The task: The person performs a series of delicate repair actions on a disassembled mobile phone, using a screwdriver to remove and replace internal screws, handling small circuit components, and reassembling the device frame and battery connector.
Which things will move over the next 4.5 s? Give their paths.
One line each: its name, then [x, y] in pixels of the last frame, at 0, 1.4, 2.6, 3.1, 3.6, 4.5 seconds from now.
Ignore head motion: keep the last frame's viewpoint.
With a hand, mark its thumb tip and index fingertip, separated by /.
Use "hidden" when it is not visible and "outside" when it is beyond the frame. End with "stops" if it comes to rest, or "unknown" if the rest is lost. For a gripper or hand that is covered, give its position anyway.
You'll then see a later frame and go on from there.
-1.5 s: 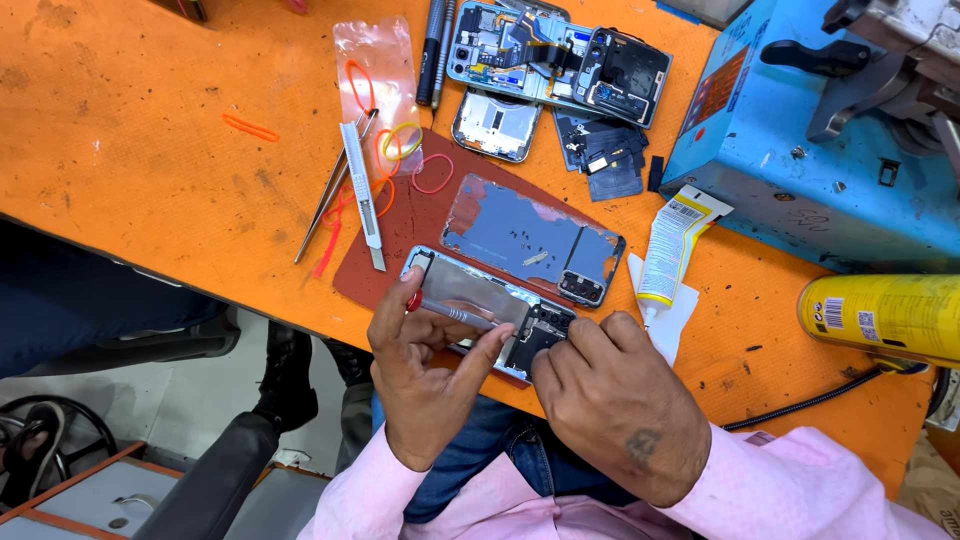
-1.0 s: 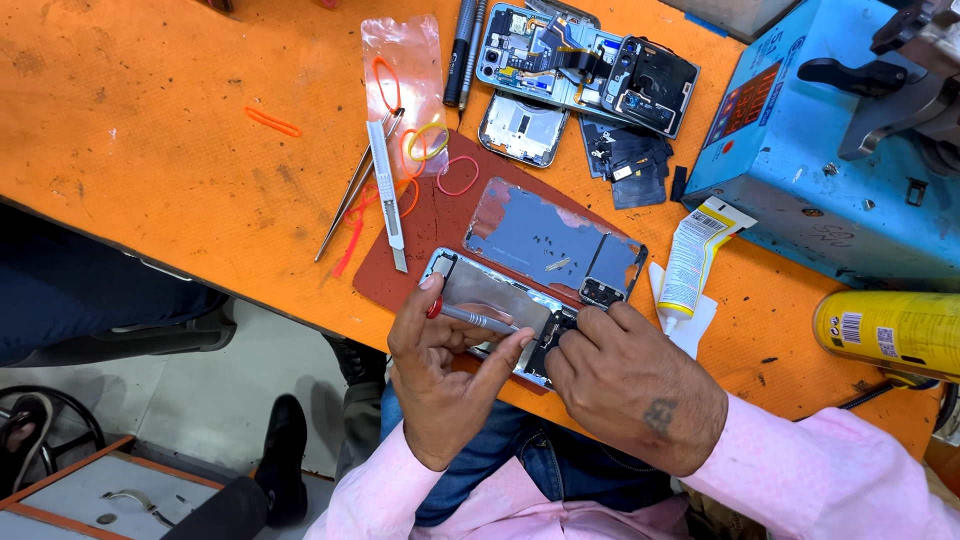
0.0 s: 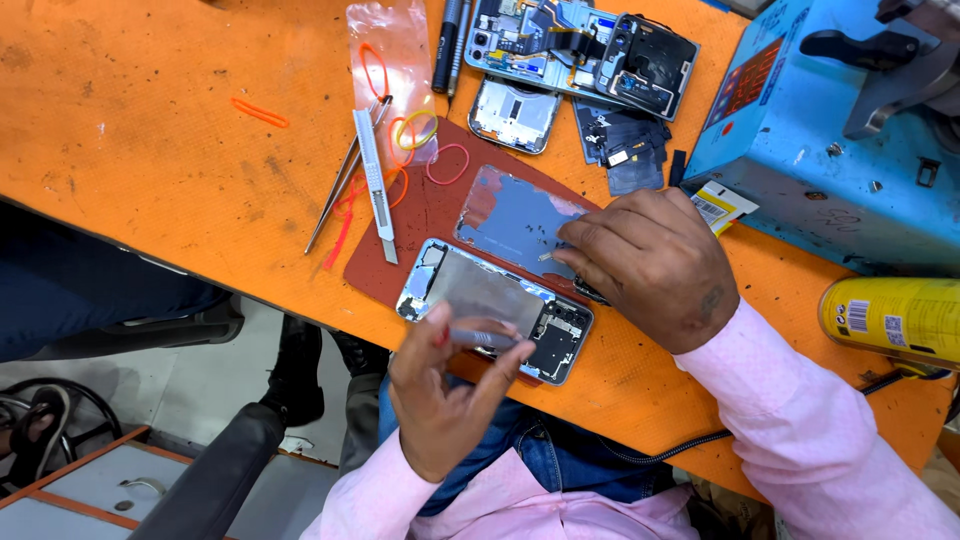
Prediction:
opened smartphone without back cover: [494, 309] [493, 309] [491, 308] [500, 309] [516, 305] [504, 309]
silver screwdriver with red cap: [477, 336] [571, 410] [567, 407] [588, 415] [588, 406] [480, 342]
left hand: [521, 347]/[440, 310] [595, 399]/[615, 398] [576, 389]/[622, 392] [598, 414]/[644, 438] [597, 429]/[632, 423] [536, 361]/[440, 309]
right hand: [562, 261]/[571, 240] [572, 380]/[558, 338] [574, 376]/[565, 332] [586, 391]/[587, 340] [609, 387]/[614, 350] [583, 366]/[588, 350]

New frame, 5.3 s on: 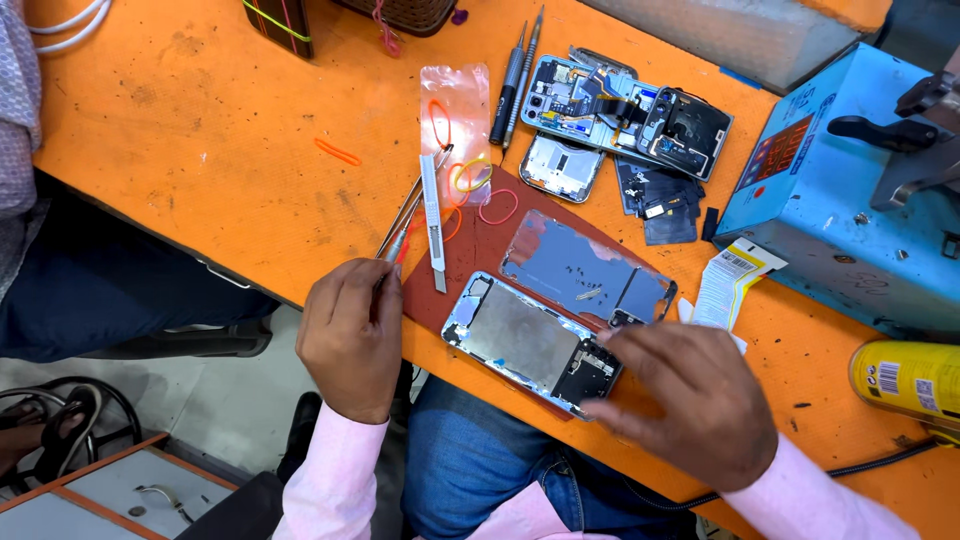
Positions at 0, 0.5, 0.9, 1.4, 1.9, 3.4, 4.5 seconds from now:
opened smartphone without back cover: [531, 345] [530, 341] [546, 334] [572, 355] [569, 357] [572, 351] [701, 392]
yellow spray can: [910, 382] [910, 382] [910, 382] [910, 382] outside [370, 49] [370, 49]
left hand: [391, 273]/[380, 267] [531, 403]/[527, 347] [538, 385]/[568, 347] [553, 369]/[586, 346] [560, 371]/[588, 354] [574, 367]/[609, 347] [705, 413]/[748, 391]
right hand: [588, 403]/[613, 337] [582, 414]/[602, 343] [615, 411]/[638, 323] [723, 473]/[773, 415] outside [583, 245]/[607, 162] outside

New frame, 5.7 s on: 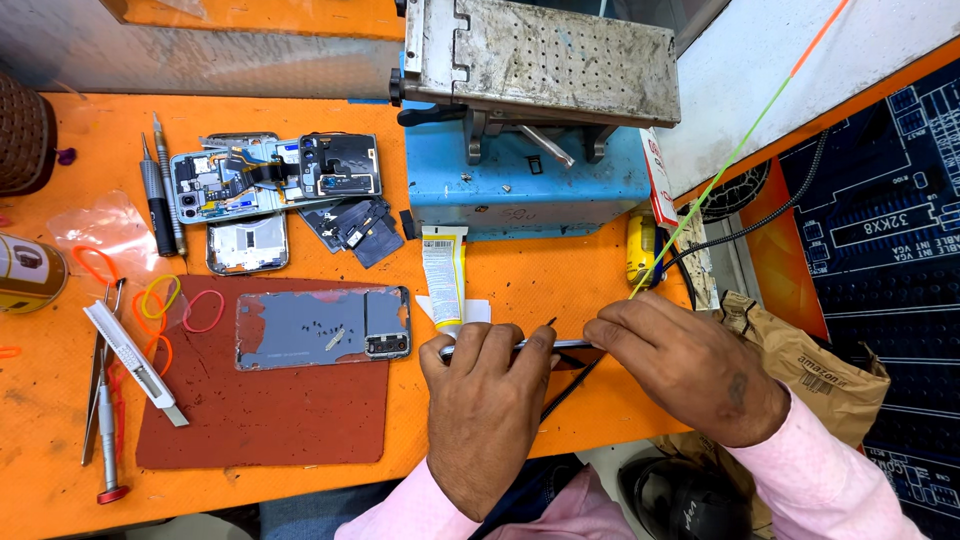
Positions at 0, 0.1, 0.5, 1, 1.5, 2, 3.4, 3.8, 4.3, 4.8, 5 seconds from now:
opened smartphone without back cover: [519, 347] [519, 347] [518, 347] [506, 356] [375, 440] [271, 431] [241, 419] stops
ejector pin on green and orange cord: [717, 180] [715, 181] [709, 189] [697, 200] hidden hidden hidden hidden hidden hidden hidden
small SIM card tray: hidden hidden hidden hidden hidden hidden hidden hidden [369, 402] [386, 395] [380, 373]
left hand: [554, 363]/[544, 331] [555, 361]/[542, 328] [555, 363]/[543, 330] [547, 370]/[532, 340] [405, 455]/[387, 402] [278, 459]/[218, 398] [299, 384]/[141, 406] [301, 383]/[140, 408] [304, 379]/[139, 404] [307, 378]/[143, 404] [300, 385]/[145, 406]
right hand: [620, 358]/[593, 326] [618, 359]/[586, 323] [610, 358]/[571, 311] [613, 353]/[575, 323] [552, 305]/[545, 277] [312, 450]/[297, 420] [361, 410]/[336, 386] [377, 410]/[356, 391] [389, 394]/[354, 389] [398, 390]/[391, 377] [392, 364]/[387, 352]

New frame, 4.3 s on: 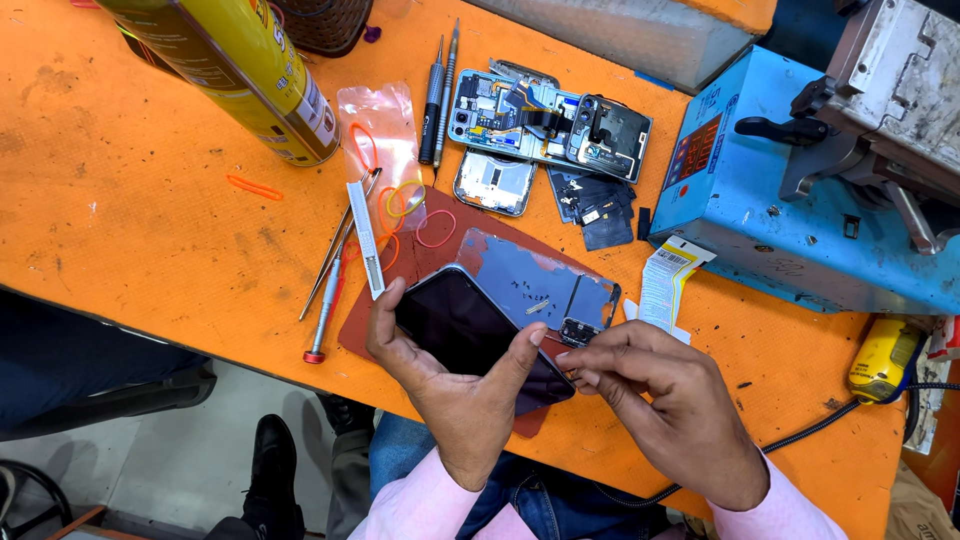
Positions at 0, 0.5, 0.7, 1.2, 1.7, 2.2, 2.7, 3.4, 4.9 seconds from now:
opened smartphone without back cover: [480, 337] [480, 337] [477, 339] [474, 343] [474, 345] [494, 340] [501, 344] [526, 372] [653, 410]
small SIM card tray: [571, 374] [573, 370] [575, 347] [531, 266] [544, 276] stops
left hand: [535, 326]/[399, 282] [536, 326]/[400, 283] [531, 331]/[398, 285] [527, 337]/[390, 289] [524, 340]/[389, 288] [553, 335]/[429, 280] [528, 330]/[443, 288] [518, 345]/[481, 294] [653, 460]/[676, 381]
right hand: [596, 376]/[567, 356] [593, 372]/[585, 356] [596, 345]/[591, 330] [532, 264]/[543, 258] [566, 334]/[559, 317] [586, 396]/[579, 374] [587, 396]/[582, 375] [557, 342]/[546, 290] [721, 422]/[719, 393]

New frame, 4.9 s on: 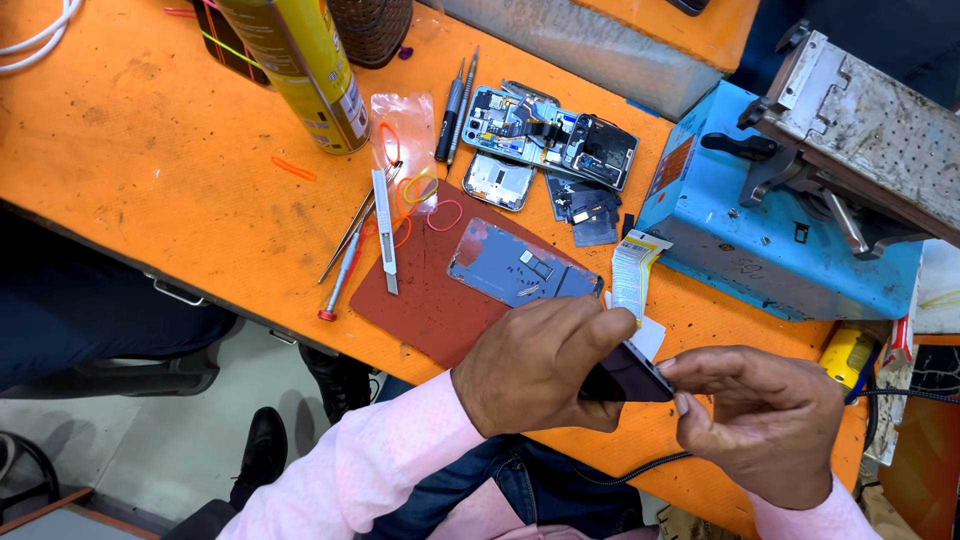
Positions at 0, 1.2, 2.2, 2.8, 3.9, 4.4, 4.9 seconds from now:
opened smartphone without back cover: [618, 370] [554, 369] [551, 363] [562, 377] [550, 402] [539, 402] [526, 357]
left hand: [615, 409]/[628, 322] [594, 387]/[668, 333] [572, 398]/[564, 326] [559, 379]/[580, 358] [568, 404]/[570, 425] [549, 410]/[553, 453] [545, 421]/[410, 323]
right hand: [680, 392]/[678, 366] [678, 415]/[669, 371] [630, 403]/[644, 326] [645, 408]/[637, 382] [587, 427]/[567, 335] [560, 447]/[551, 319] [549, 391]/[574, 330]

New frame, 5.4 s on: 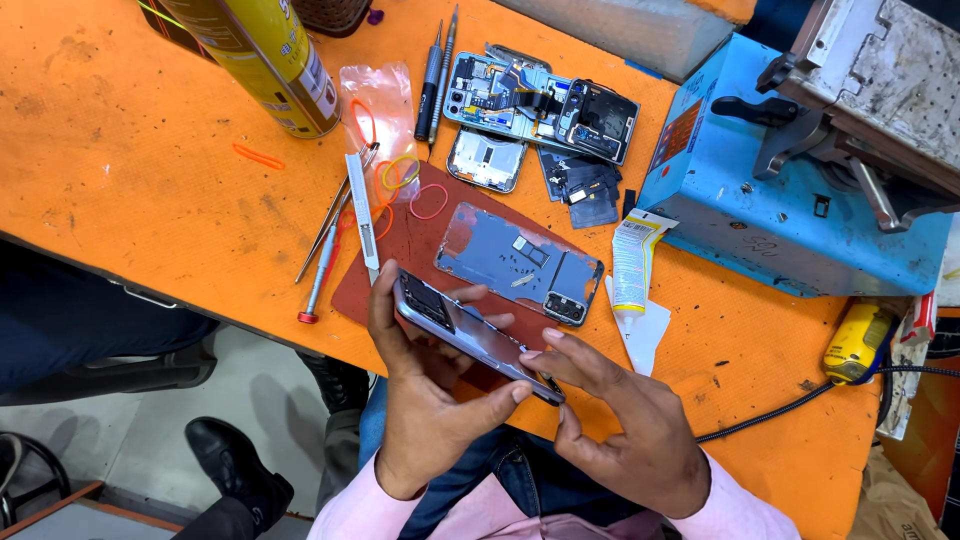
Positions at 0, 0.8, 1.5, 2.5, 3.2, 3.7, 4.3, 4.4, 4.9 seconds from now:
opened smartphone without back cover: [477, 334] [512, 331] [524, 333] [554, 340] [555, 366] [567, 368] [579, 367] [578, 367] [516, 390]
left hand: [525, 392]/[392, 267] [579, 393]/[462, 255] [582, 389]/[483, 263] [591, 409]/[530, 282] [538, 375]/[581, 352] [550, 373]/[608, 366] [572, 369]/[639, 385] [573, 370]/[640, 383] [529, 480]/[467, 271]
right hand: [562, 411]/[558, 329] [571, 384]/[585, 287] [567, 377]/[583, 302] [598, 355]/[578, 304] [623, 405]/[635, 341] [637, 409]/[655, 354] [663, 411]/[684, 353] [663, 416]/[691, 354] [648, 467]/[682, 366]

